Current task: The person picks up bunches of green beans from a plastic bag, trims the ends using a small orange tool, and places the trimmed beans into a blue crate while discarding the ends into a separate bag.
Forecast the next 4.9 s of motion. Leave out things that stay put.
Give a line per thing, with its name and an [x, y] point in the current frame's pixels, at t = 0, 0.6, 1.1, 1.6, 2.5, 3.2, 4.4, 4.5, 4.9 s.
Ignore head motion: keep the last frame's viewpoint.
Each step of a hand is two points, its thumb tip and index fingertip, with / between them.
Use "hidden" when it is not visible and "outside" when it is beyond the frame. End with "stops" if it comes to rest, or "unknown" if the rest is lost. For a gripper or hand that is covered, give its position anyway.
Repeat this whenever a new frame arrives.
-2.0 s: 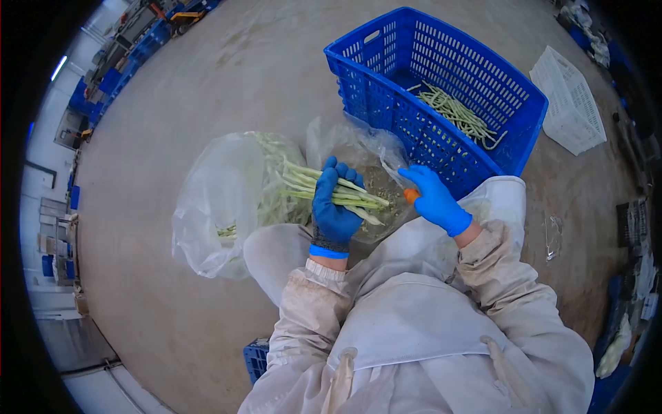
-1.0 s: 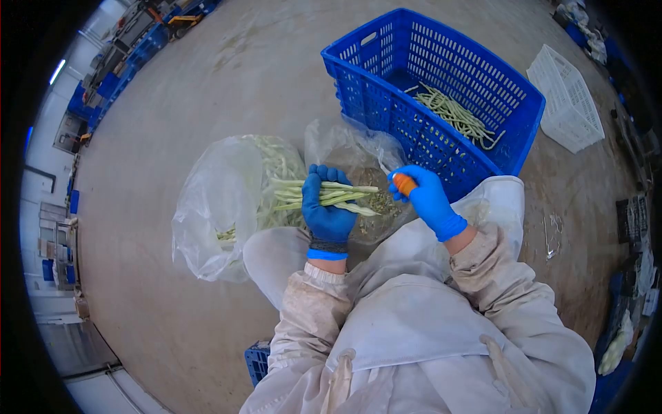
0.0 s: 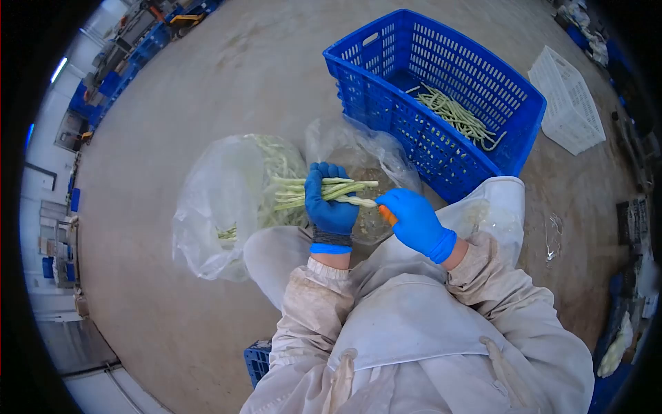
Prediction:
small knife with orange handle: [386, 213] [416, 203] [432, 160] [408, 178] [268, 243] [210, 173] [267, 167] [268, 171] [261, 179]
bunch of green beans: [324, 191] [343, 196] [368, 213] [427, 84] hidden hidden hidden hidden hidden
bunch of long green beans: hidden hidden hidden hidden hidden hidden [233, 207] [235, 207] [219, 215]
left hand: [314, 174]/[316, 165] [341, 184]/[363, 171] [379, 215]/[385, 188] [425, 80]/[430, 75] [207, 235]/[206, 229] [198, 223]/[188, 209] [256, 184]/[236, 175] [258, 186]/[240, 178] [219, 203]/[215, 199]
right hand: [384, 212]/[377, 200] [411, 197]/[401, 185] [437, 161]/[432, 149] [410, 183]/[407, 181] [264, 245]/[241, 242] [208, 175]/[197, 165] [266, 164]/[257, 148] [268, 169]/[257, 153] [260, 175]/[253, 167]

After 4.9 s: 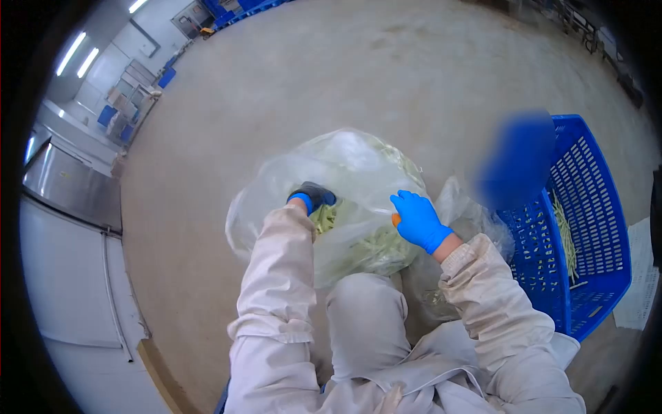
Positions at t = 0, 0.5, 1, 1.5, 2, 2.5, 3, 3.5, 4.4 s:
small knife with orange handle: [396, 219] [410, 242] [447, 268] [449, 271] [543, 312] [536, 327] [582, 321] [559, 321] [521, 352]
bunch of long green beans: [323, 215] [316, 231] [303, 186] outside [519, 301] [523, 310] [516, 315] [501, 322] [494, 310]
large clear plastic bag of beans: [331, 205] [344, 209] [355, 217] stops
left hand: [332, 206]/[327, 194] [332, 235]/[329, 231] [323, 159]/[328, 141] unknown
right hand: [398, 216]/[395, 202] [411, 240]/[409, 224] [441, 271]/[442, 240] [441, 276]/[440, 257] [538, 315]/[538, 293] [540, 330]/[543, 310] [583, 316]/[591, 297] [559, 319]/[559, 308] [518, 350]/[509, 345]

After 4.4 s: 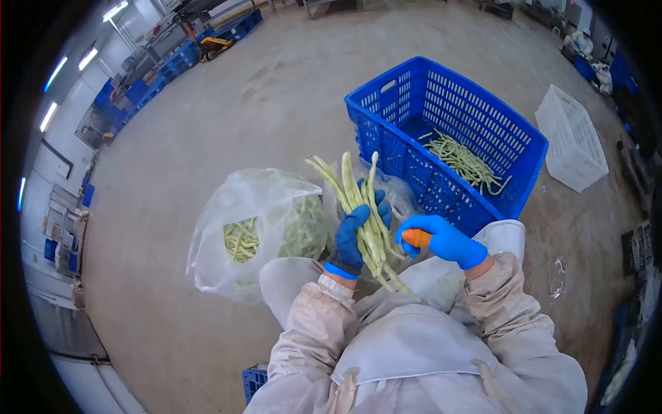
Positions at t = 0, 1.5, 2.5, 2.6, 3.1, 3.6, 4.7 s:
small knife with orange handle: [414, 238] [422, 209] [391, 204] [400, 199] [421, 179] [398, 211] [388, 230]
bunch of long green beans: [362, 220] [360, 223] [364, 225] [360, 224] [364, 222] [373, 219] [328, 220]
left hand: [365, 208]/[367, 186] [365, 217]/[362, 191] [379, 226]/[374, 203] [373, 223]/[366, 200] [377, 229]/[377, 200] [388, 234]/[381, 213] [328, 207]/[321, 192]
right hand: [406, 236]/[398, 239] [417, 206]/[412, 197] [386, 204]/[382, 200] [391, 195]/[388, 196] [418, 176]/[409, 162] [395, 208]/[389, 203] [385, 230]/[381, 226]

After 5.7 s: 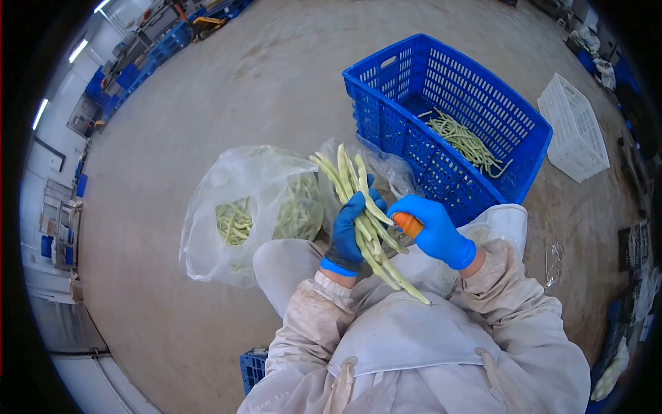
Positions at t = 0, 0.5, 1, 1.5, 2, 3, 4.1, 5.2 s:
small knife with orange handle: [405, 223] [439, 179] [450, 114] [406, 146] [444, 128] [394, 173] [387, 193] [419, 179]
bunch of long green beans: [363, 217] [360, 216] [359, 213] [364, 211] [361, 203] [359, 199] [363, 204] [368, 206]
left hand: [354, 195]/[365, 182] [360, 206]/[371, 186] [365, 207]/[377, 186] [367, 212]/[385, 185] [370, 213]/[387, 179] [369, 213]/[383, 190] [379, 213]/[384, 188] [382, 217]/[379, 189]
right hand: [397, 217]/[391, 211] [444, 161]/[441, 152] [444, 109]/[437, 101] [405, 147]/[385, 137] [437, 125]/[434, 117] [391, 174]/[380, 170] [386, 190]/[372, 183] [421, 171]/[418, 161]

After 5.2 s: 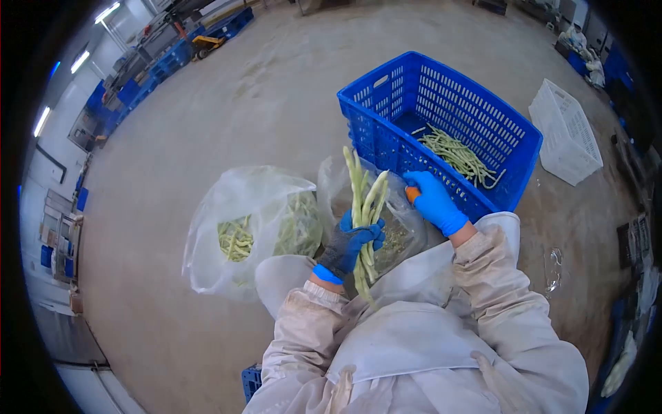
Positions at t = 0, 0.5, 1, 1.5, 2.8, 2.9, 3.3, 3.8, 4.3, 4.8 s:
small knife with orange handle: [411, 194] [402, 184] [404, 224] [406, 251] [380, 238] [388, 223] [420, 161] [372, 233] [446, 158] [393, 239]
bunch of long green beans: [363, 220] [363, 224] [357, 228] [344, 226] [327, 215] [334, 216] [342, 217] [338, 217] [333, 220] [337, 213]
left hand: [377, 230]/[373, 204] [376, 231]/[377, 209] [367, 224]/[361, 198] [343, 211]/[342, 199] [326, 197]/[324, 192] [337, 200]/[333, 194] [355, 207]/[352, 190] [335, 199]/[332, 182] [331, 210]/[327, 183] [344, 207]/[336, 180]
right hand: [413, 186]/[409, 176] [406, 183]/[393, 174] [400, 224]/[393, 226] [405, 253]/[398, 251] [379, 233]/[377, 232] [386, 240]/[387, 239] [413, 164]/[407, 151] [370, 232]/[363, 219] [443, 154]/[441, 140] [388, 238]/[386, 222]

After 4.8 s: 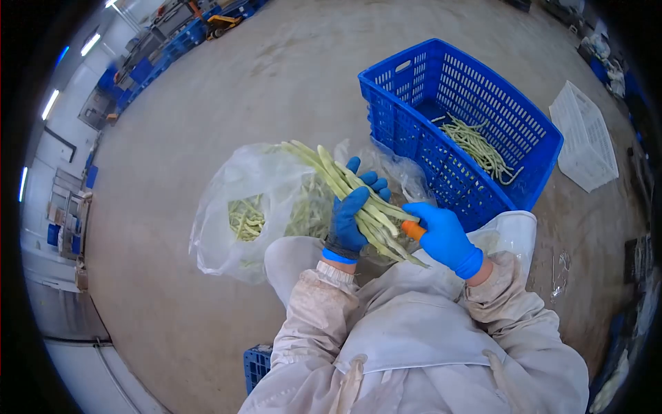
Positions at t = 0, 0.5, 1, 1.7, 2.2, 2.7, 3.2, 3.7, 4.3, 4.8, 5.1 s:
small knife with orange handle: [411, 229] [397, 193] [465, 205] [405, 222] [401, 230] [430, 210] [412, 221] [448, 186] [411, 217] [491, 140] [393, 215]
bunch of long green beans: [355, 198] [371, 200] [336, 206] [340, 200] [348, 205] [353, 206] [350, 204] [367, 210] [361, 204] [348, 205] [358, 205]
single green bean: hidden hidden hidden hidden hidden hidden hidden hidden [377, 192] [477, 112] hidden
left hand: [363, 191]/[356, 163] [390, 207]/[390, 180] [327, 188]/[321, 170] [335, 185]/[327, 162] [345, 186]/[342, 167] [355, 194]/[357, 168] [353, 193]/[351, 165] [383, 215]/[389, 185] [372, 196]/[371, 171] [355, 193]/[357, 171] [363, 195]/[368, 169]
right hand: [406, 227]/[405, 210] [394, 191]/[389, 183] [460, 204]/[458, 195] [402, 220]/[393, 209] [400, 230]/[391, 225] [426, 204]/[420, 193] [404, 221]/[398, 219] [442, 186]/[437, 171] [404, 216]/[400, 204] [495, 128]/[495, 108] [390, 214]/[385, 204]

